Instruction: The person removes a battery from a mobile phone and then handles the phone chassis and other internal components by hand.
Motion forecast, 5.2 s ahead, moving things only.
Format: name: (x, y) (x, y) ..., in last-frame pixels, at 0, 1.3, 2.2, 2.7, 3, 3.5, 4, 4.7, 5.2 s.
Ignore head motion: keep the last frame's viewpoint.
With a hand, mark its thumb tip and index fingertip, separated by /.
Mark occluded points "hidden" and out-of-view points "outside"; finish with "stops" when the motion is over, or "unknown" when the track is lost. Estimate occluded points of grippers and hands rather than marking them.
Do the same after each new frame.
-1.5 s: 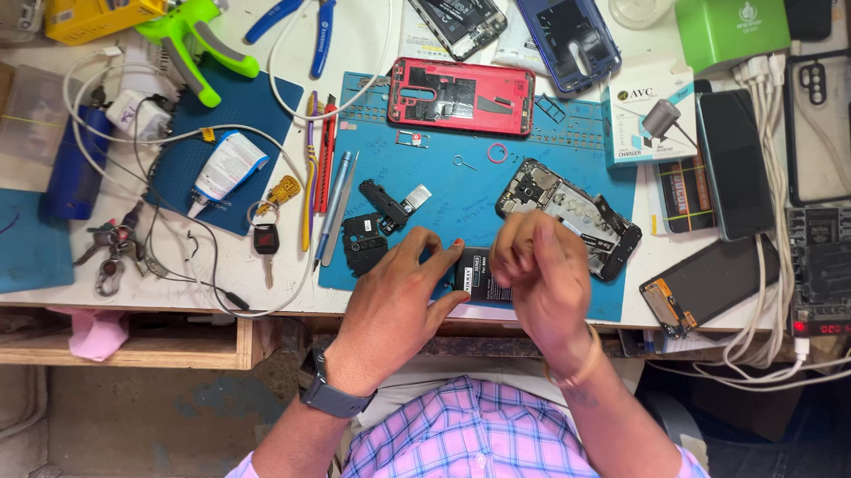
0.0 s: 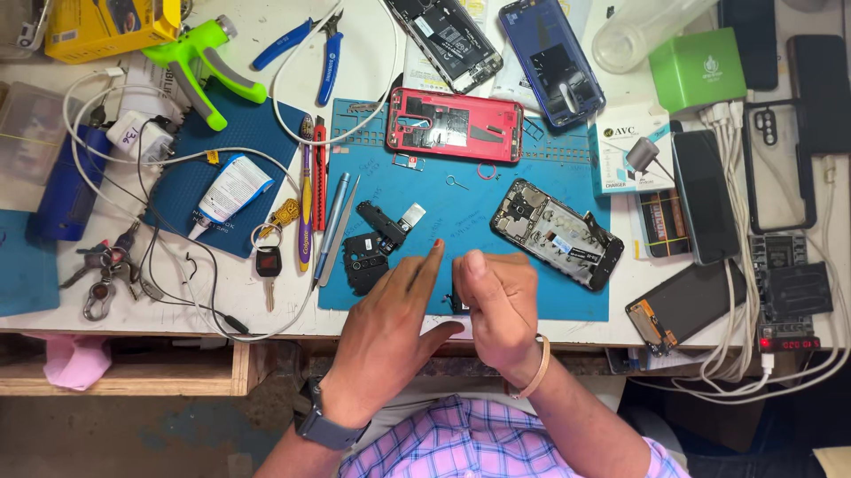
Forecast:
black phone battery: (479, 284) (479, 284) (490, 311) (482, 289) (488, 289) (494, 288) (490, 287) (478, 278) (479, 278)
left hand: (453, 331)/(440, 241) (457, 336)/(428, 237) (473, 344)/(491, 276) (487, 267)/(489, 254) (498, 271)/(499, 260) (498, 272)/(497, 259) (490, 271)/(490, 265) (478, 262)/(479, 257) (483, 269)/(482, 258)
right hand: (481, 262)/(487, 306) (529, 242)/(527, 292) (541, 294)/(547, 310) (503, 285)/(505, 265) (511, 272)/(510, 258) (512, 273)/(513, 261) (507, 274)/(508, 262) (499, 270)/(495, 259) (496, 275)/(499, 265)

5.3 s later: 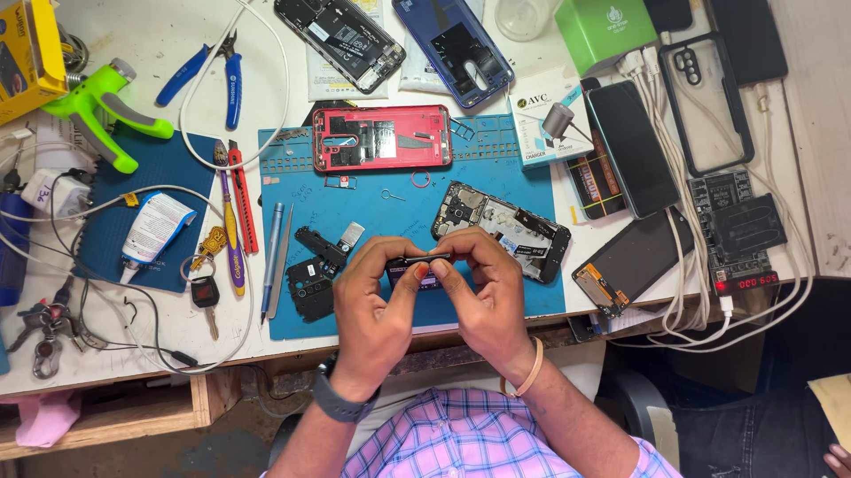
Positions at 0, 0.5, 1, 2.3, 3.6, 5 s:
black phone battery: (423, 272) (371, 276) (342, 298) (446, 259) (445, 249) (446, 249)
open phone chassis with exposed circuit board: (501, 230) (501, 230) (488, 244) (440, 259) (435, 249) (434, 250)
left hand: (421, 265)/(416, 256) (354, 281)/(343, 257) (322, 310)/(308, 259) (436, 295)/(412, 222) (401, 293)/(389, 241) (397, 288)/(397, 243)
right hand: (435, 264)/(438, 256) (519, 273)/(528, 250) (494, 279)/(519, 210) (486, 248)/(481, 236) (464, 298)/(452, 281) (453, 285)/(428, 256)

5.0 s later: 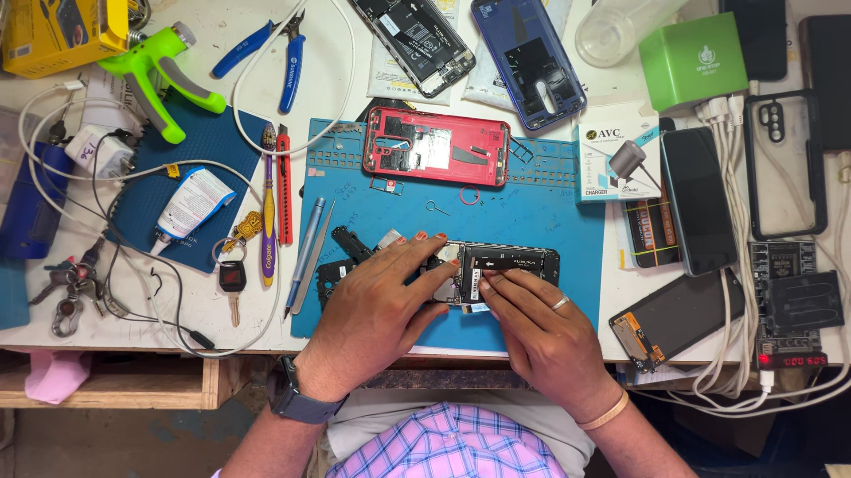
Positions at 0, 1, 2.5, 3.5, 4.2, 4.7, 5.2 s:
left hand: (446, 309)/(454, 263) (453, 315)/(463, 268) (447, 315)/(449, 296) (438, 322)/(450, 292) (445, 321)/(458, 294) (438, 323)/(455, 289) (447, 311)/(458, 299)
right hand: (501, 314)/(482, 280) (533, 306)/(529, 283) (493, 317)/(474, 290) (500, 316)/(470, 292) (502, 321)/(473, 294) (501, 321)/(471, 291) (497, 323)/(478, 296)

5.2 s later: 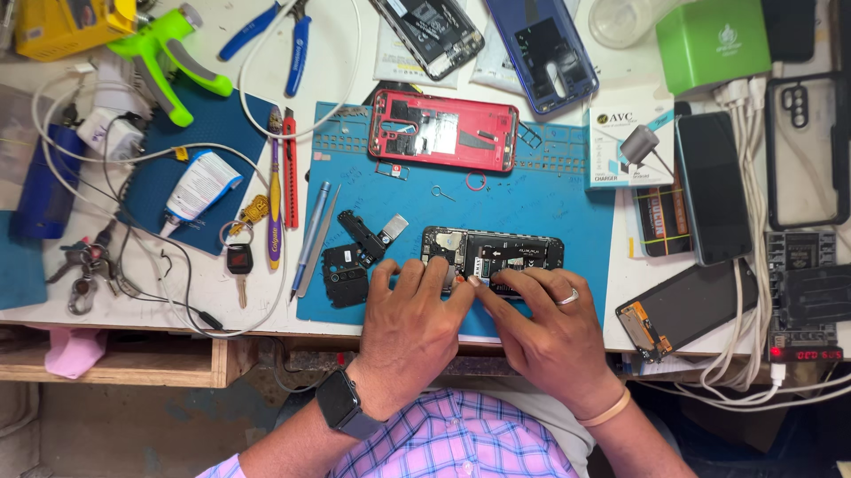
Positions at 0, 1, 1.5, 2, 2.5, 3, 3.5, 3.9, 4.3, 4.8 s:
black phone battery: (504, 262) (508, 305) (532, 334) (544, 336) (533, 342) (530, 345) (535, 353) (544, 370) (534, 368) (524, 365)
open phone chassis with exposed circuit board: (493, 260) (506, 285) (543, 314) (554, 316) (547, 320) (543, 325) (545, 338) (552, 354) (548, 366) (546, 346)
left hand: (449, 297)/(459, 286) (481, 291)/(496, 294) (510, 313)/(499, 284) (521, 355)/(541, 312) (506, 339)/(543, 286) (505, 341)/(536, 283) (501, 334)/(513, 283) (517, 340)/(531, 316) (516, 341)/(530, 327) (523, 332)/(521, 323)
right hand: (500, 311)/(481, 283) (524, 363)/(534, 255) (576, 284)/(555, 247) (583, 293)/(571, 254) (558, 303)/(582, 249) (539, 310)/(580, 252) (520, 326)/(573, 272) (517, 353)/(575, 310) (514, 355)/(570, 325) (530, 351)/(572, 305)

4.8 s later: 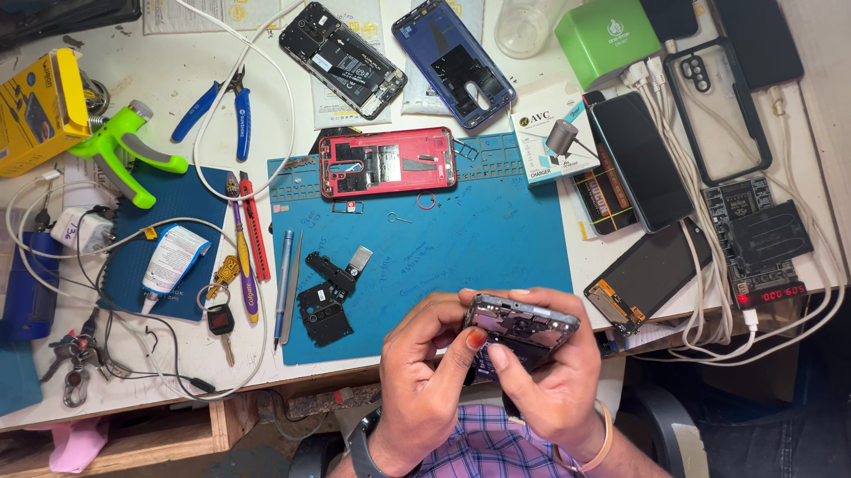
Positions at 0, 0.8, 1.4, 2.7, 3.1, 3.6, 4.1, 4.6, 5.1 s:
black phone battery: (495, 361) (515, 354) (511, 349) (468, 333) (470, 336) stops
open phone chassis with exposed circuit board: (513, 340) (523, 333) (518, 329) (472, 313) (473, 317) (478, 314) (474, 316) (479, 312) (481, 308)
left hand: (481, 329)/(480, 322) (483, 331)/(487, 315) (489, 321)/(487, 308) (472, 311)/(465, 286) (481, 306)/(464, 287) (452, 297)/(461, 288) (451, 296)/(458, 290) (453, 300)/(448, 266) (493, 348)/(491, 311)
right hand: (495, 347)/(520, 295) (498, 328)/(535, 291) (498, 322)/(528, 282) (504, 310)/(505, 267) (505, 308)/(505, 269) (509, 308)/(510, 267) (503, 312)/(506, 270) (514, 302)/(510, 265) (515, 311)/(519, 273)

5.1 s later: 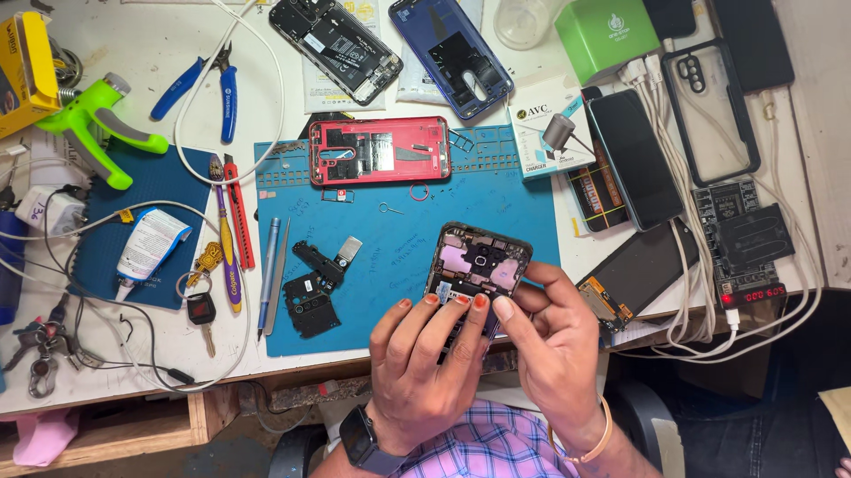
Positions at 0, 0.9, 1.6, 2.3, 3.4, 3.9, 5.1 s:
black phone battery: (464, 325) (457, 343) (471, 351) (472, 347) (469, 347) (473, 351) (478, 350)
open phone chassis with exposed circuit board: (469, 300) (460, 323) (475, 334) (473, 330) (470, 329) (477, 335) (477, 332)
left hand: (481, 340)/(480, 303) (468, 321)/(456, 280) (486, 333)/(472, 304) (477, 320)/(471, 309) (480, 326)/(472, 308) (485, 332)/(478, 307) (479, 341)/(473, 308)
right hand: (504, 303)/(508, 265) (481, 332)/(492, 284) (503, 341)/(511, 303) (506, 331)/(506, 291) (495, 340)/(502, 292) (504, 339)/(511, 298) (508, 341)/(511, 293)

